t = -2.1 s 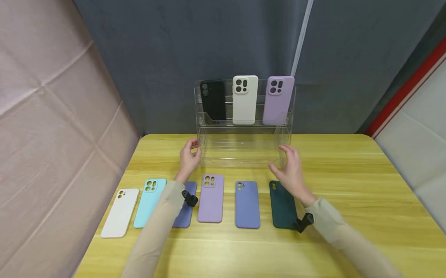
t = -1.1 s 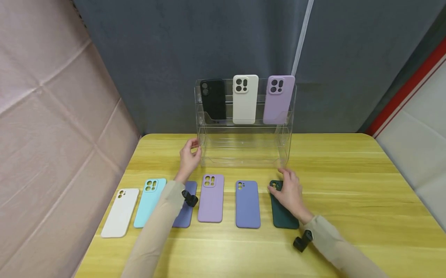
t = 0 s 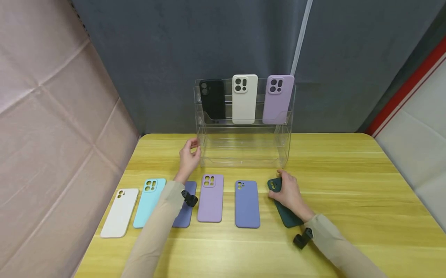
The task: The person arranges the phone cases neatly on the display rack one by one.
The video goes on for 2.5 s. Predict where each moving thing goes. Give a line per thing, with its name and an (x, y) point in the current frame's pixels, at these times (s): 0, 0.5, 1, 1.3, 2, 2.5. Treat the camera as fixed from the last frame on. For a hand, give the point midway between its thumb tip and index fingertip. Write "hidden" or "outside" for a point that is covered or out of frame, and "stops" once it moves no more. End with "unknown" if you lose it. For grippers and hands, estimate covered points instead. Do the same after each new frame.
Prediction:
dark green phone case: (285, 203) (280, 192) (275, 182) (270, 173) (247, 146) (231, 134)
right hand: (275, 182) (274, 174) (269, 163) (265, 154) (242, 128) (224, 117)

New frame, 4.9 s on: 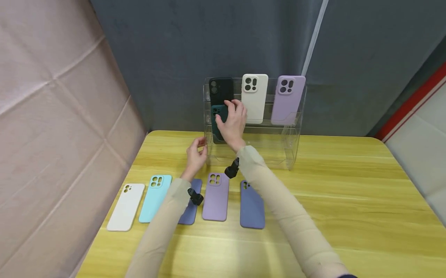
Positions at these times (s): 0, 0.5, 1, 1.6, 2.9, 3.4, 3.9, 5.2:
periwinkle blue phone case: (252, 205) (252, 205) (252, 205) (252, 205) (252, 205) (255, 206) (257, 201) (260, 150)
right hand: (221, 107) (235, 115) (242, 134) (248, 160) (243, 188) (245, 190) (246, 185) (253, 133)

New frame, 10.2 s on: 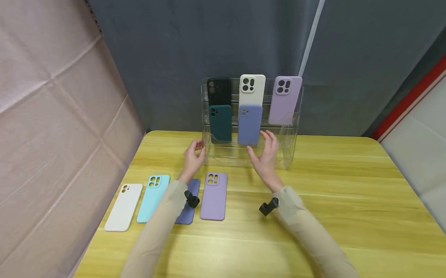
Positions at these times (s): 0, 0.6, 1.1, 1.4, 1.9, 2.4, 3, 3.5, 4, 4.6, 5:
small white phone case: (123, 207) (123, 207) (123, 207) (123, 207) (123, 207) (123, 207) (123, 207) (127, 205) (127, 205) (139, 189) (157, 176)
left hand: (203, 145) (195, 153) (188, 158) (179, 161) (159, 168) (144, 174) (132, 184) (131, 189) (129, 190) (140, 174) (160, 161)
right hand: (256, 139) (286, 141) (299, 141) (296, 140) stops

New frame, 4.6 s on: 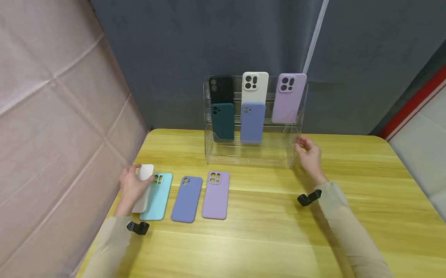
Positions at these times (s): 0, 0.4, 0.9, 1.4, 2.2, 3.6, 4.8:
small white phone case: (141, 188) (158, 176) (187, 163) (220, 155) (271, 126) (286, 124) (286, 125)
left hand: (143, 172) (162, 160) (192, 147) (225, 139) (274, 106) (290, 106) (287, 105)

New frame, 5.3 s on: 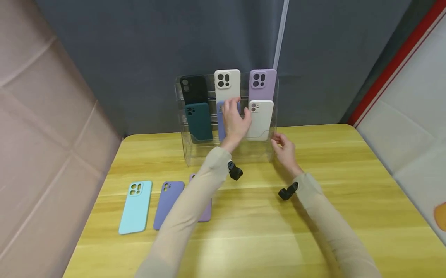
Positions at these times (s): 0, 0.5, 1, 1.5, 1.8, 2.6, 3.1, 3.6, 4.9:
turquoise phone case: (136, 207) (136, 207) (136, 207) (136, 207) (136, 207) (136, 207) (136, 205) (138, 203) (172, 175)
left hand: (244, 103) (225, 109) (196, 127) (167, 143) (152, 154) (139, 181) (138, 186) (139, 184) (174, 154)

